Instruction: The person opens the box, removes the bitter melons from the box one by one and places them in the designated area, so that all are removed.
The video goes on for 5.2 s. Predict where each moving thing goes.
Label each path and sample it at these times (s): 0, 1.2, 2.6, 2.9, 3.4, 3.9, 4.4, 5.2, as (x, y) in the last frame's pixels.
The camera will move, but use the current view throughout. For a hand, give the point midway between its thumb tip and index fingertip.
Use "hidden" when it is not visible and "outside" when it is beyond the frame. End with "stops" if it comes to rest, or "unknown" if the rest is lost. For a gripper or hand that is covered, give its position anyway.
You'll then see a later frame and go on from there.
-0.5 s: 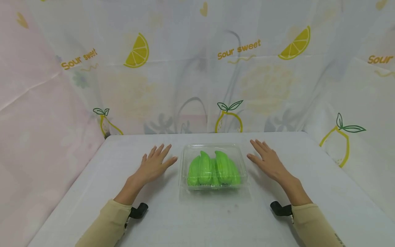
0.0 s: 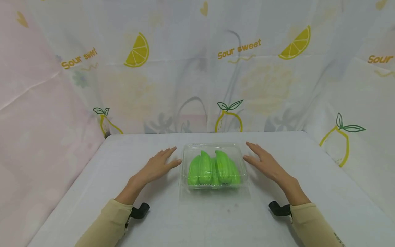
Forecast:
left hand: (174, 153) (178, 156) (179, 157) (179, 158) (178, 159) (179, 166) stops
right hand: (243, 149) (239, 155) (238, 158) (238, 158) (239, 160) (239, 166) stops

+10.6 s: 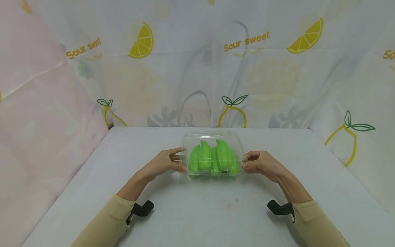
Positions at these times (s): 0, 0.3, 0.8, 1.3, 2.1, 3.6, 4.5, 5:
left hand: (182, 158) (183, 158) (182, 158) (182, 160) (183, 163) (181, 166) stops
right hand: (240, 165) (240, 165) (239, 164) (239, 165) (239, 164) (239, 165) (240, 157) (240, 154)

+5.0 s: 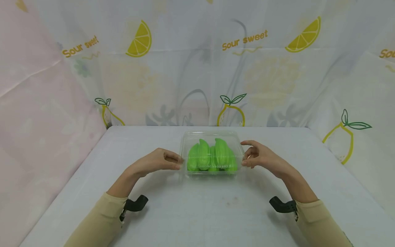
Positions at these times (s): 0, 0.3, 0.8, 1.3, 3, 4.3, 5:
right hand: (238, 152) (239, 149) (242, 144) (242, 141) (239, 133) (234, 138) (233, 139)

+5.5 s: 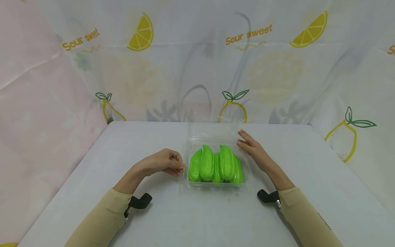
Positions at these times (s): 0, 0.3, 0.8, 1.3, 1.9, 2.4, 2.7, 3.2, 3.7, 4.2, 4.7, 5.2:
green bitter melon: (227, 163) (227, 163) (227, 163) (227, 163) (227, 163) (227, 163) (227, 163) (227, 163) (227, 164) (226, 154) (233, 141) (243, 131)
left hand: (180, 168) (180, 169) (180, 170) (180, 170) (181, 169) (182, 157) stops

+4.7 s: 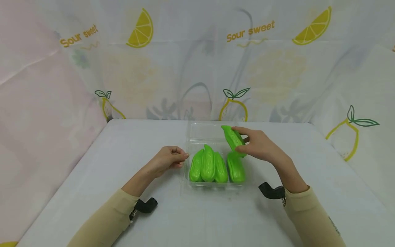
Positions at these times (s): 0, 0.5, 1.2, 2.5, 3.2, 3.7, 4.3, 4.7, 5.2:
green bitter melon: (234, 141) (244, 130) (252, 130) (250, 138) stops
right hand: (231, 138) (243, 129) (252, 129) (249, 133) (247, 128) (233, 131) (208, 150) (202, 157) (201, 163)

